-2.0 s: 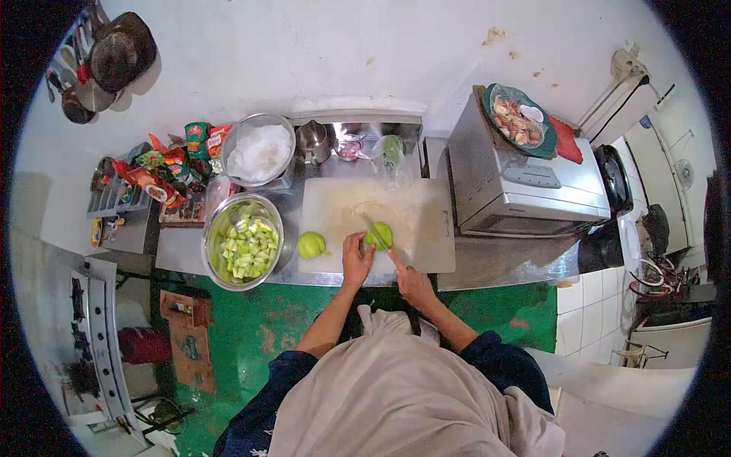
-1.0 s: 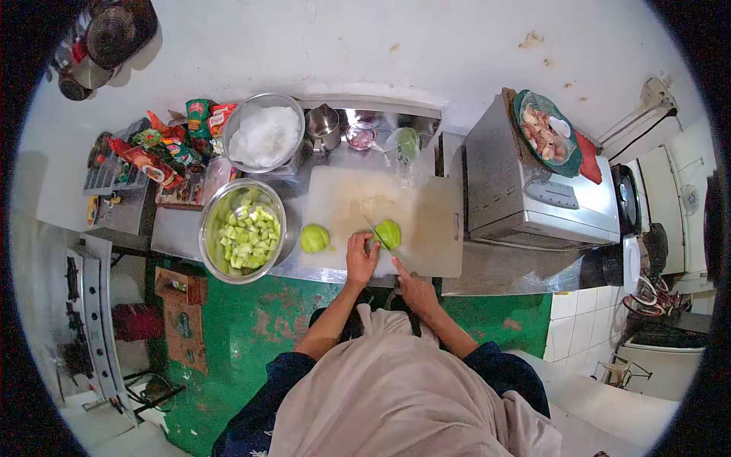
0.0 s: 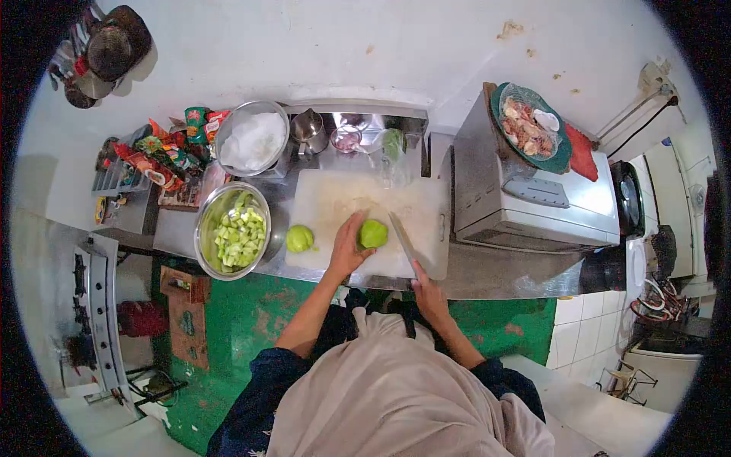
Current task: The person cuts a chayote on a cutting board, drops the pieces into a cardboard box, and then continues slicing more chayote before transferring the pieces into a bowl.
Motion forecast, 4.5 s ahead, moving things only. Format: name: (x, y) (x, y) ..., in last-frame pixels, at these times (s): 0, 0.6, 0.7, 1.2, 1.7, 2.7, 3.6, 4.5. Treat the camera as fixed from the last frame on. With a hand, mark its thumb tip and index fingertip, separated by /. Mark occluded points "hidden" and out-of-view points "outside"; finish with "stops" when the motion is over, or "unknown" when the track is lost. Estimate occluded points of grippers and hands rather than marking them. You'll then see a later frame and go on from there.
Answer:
kitchen knife with pink handle: (404, 242) (394, 240) (391, 241) (391, 239) (388, 237) (383, 238) (380, 239) (373, 238)
left hand: (374, 249)/(362, 216) (371, 248)/(363, 225) (373, 247)/(363, 224) (373, 246)/(362, 225) (372, 244)/(362, 222) (369, 244)/(359, 225) (367, 243)/(359, 226) (364, 243)/(358, 231)
right hand: (414, 284)/(417, 261) (408, 283)/(409, 259) (404, 283)/(405, 259) (408, 279)/(403, 255) (408, 277)/(399, 250) (400, 278)/(397, 254) (399, 279)/(396, 253) (393, 277)/(390, 252)

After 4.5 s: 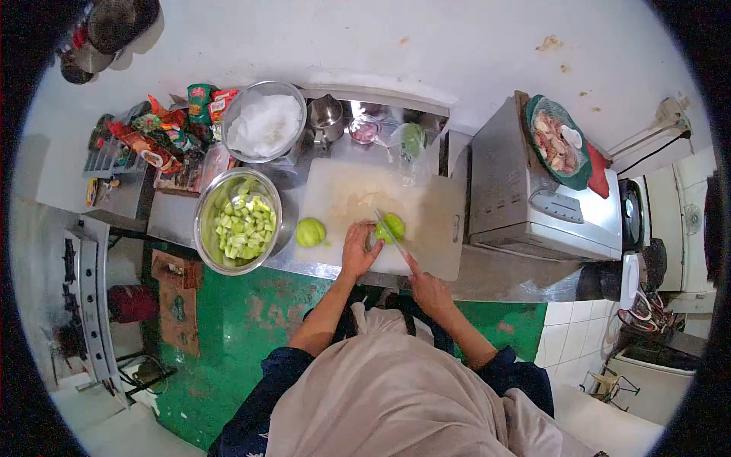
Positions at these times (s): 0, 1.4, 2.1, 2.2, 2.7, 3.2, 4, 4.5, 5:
kitchen knife with pink handle: (393, 238) (387, 241) (419, 246) (414, 245) (432, 242) (449, 251) (445, 271) (386, 259) (412, 242)
green chayote half: (389, 227) (390, 228) (393, 229) (394, 228) (402, 223) (424, 218) stops
pale green chayote slice: hidden hidden hidden hidden (452, 225) (452, 225) (410, 228) (392, 241) (410, 230)
left hand: (381, 241)/(375, 229) (377, 241)/(372, 233) (391, 247)/(387, 215) (393, 246)/(389, 214) (403, 238)/(398, 210) (426, 243)/(429, 220) (413, 247)/(417, 233) (348, 246)/(347, 239) (320, 243)/(303, 221)
right hand: (411, 278)/(409, 253) (405, 285)/(403, 259) (427, 289)/(432, 266) (424, 291)/(428, 267) (436, 287)/(442, 264) (448, 290)/(451, 270) (455, 317)/(457, 297) (406, 298)/(406, 277) (425, 282)/(426, 263)

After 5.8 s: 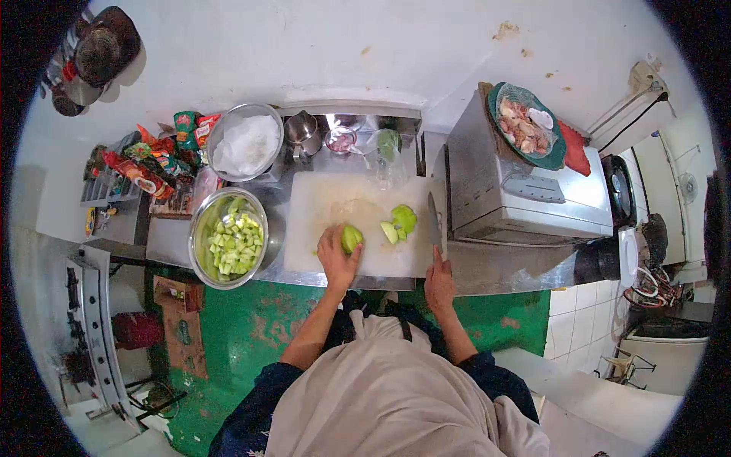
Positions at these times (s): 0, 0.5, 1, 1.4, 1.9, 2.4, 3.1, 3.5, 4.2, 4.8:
green chayote half: (403, 218) (400, 215) (397, 211) (300, 223) (228, 219) hidden hidden hidden hidden hidden
left hand: (358, 247)/(344, 227) (375, 255)/(373, 245) (358, 256)/(357, 247) (325, 259)/(322, 251) (287, 271)/(286, 264) (299, 269)/(298, 262) (331, 263)/(331, 256) (309, 267)/(309, 259) (305, 258)/(305, 251) (215, 244)/(216, 237)
right hand: (429, 270)/(437, 250) (410, 233)/(411, 213) (396, 221)/(394, 204) (301, 227)/(294, 214) (226, 229)/(225, 218) (242, 212)/(238, 205) (384, 247)/(382, 230) (387, 225)/(388, 221) (376, 237)/(382, 235) (233, 228)/(234, 229)

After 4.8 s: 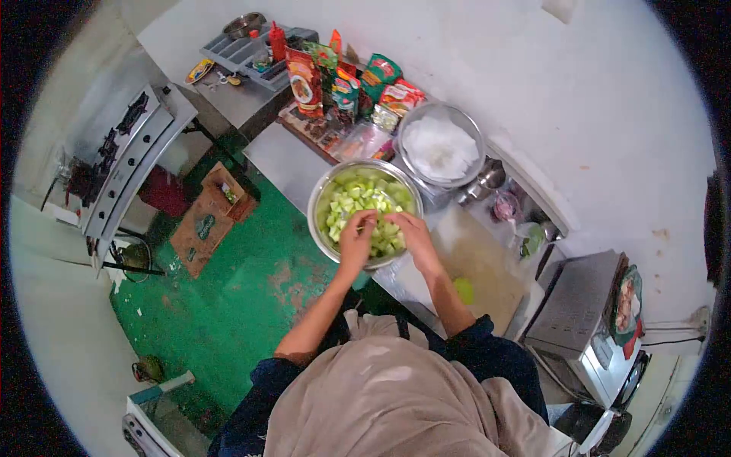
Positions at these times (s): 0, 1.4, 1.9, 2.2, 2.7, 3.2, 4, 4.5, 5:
left hand: (371, 220)/(374, 214) (343, 195)/(343, 186) (344, 199)/(348, 188) (350, 198)/(352, 187) (349, 200)/(352, 193) (355, 202)/(357, 194) (351, 200)/(356, 196) (353, 201)/(357, 194) (356, 204)/(357, 198)
right hand: (395, 219)/(392, 218) (380, 196)/(380, 196) (367, 202)/(368, 193) (378, 200)/(379, 189) (383, 212)/(383, 206) (367, 206)/(367, 197) (364, 203)/(364, 199) (368, 199)/(363, 193) (360, 203)/(361, 197)

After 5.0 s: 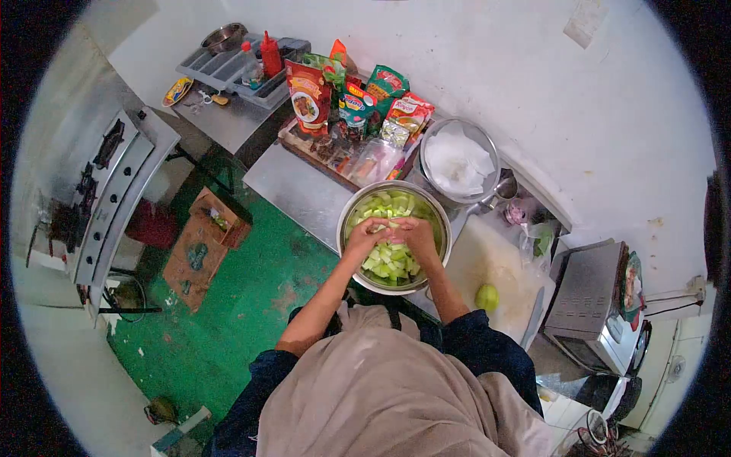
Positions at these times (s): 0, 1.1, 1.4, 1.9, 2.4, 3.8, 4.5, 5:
left hand: (390, 231)/(388, 225) (391, 235)/(390, 232) (391, 234)/(389, 231) (395, 242)/(395, 239) (382, 226)/(384, 220) (399, 236)/(397, 221) (374, 220)/(377, 213) (376, 222)/(378, 216)
right hand: (393, 230)/(391, 223) (401, 235)/(398, 231) (391, 238)/(390, 232) (400, 243)/(395, 240) (415, 220)/(411, 213) (407, 227)/(400, 222) (400, 254)/(394, 241) (412, 236)/(406, 229)

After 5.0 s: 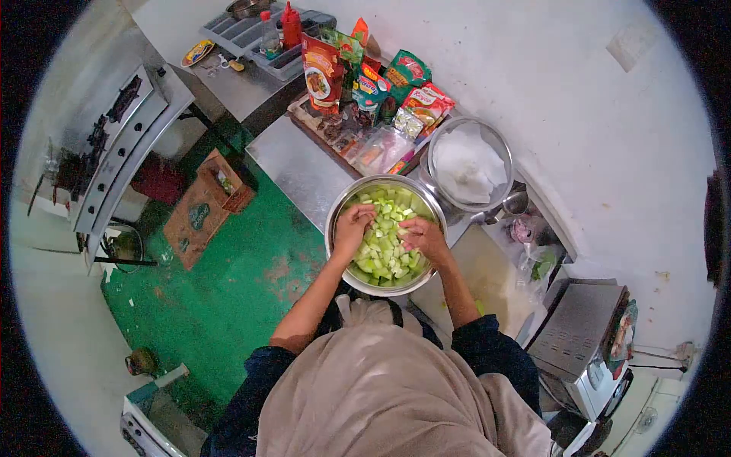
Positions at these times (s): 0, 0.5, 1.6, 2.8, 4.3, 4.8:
left hand: (369, 215)/(373, 208) (362, 210)/(368, 204) (369, 221)/(371, 213) (378, 256)/(387, 231) (379, 224)/(381, 215) (372, 221)/(377, 211)
right hand: (404, 236)/(400, 227) (369, 253)/(368, 242) (405, 236)/(407, 225) (400, 260)/(398, 236) (405, 227)/(406, 231) (397, 232)/(400, 224)

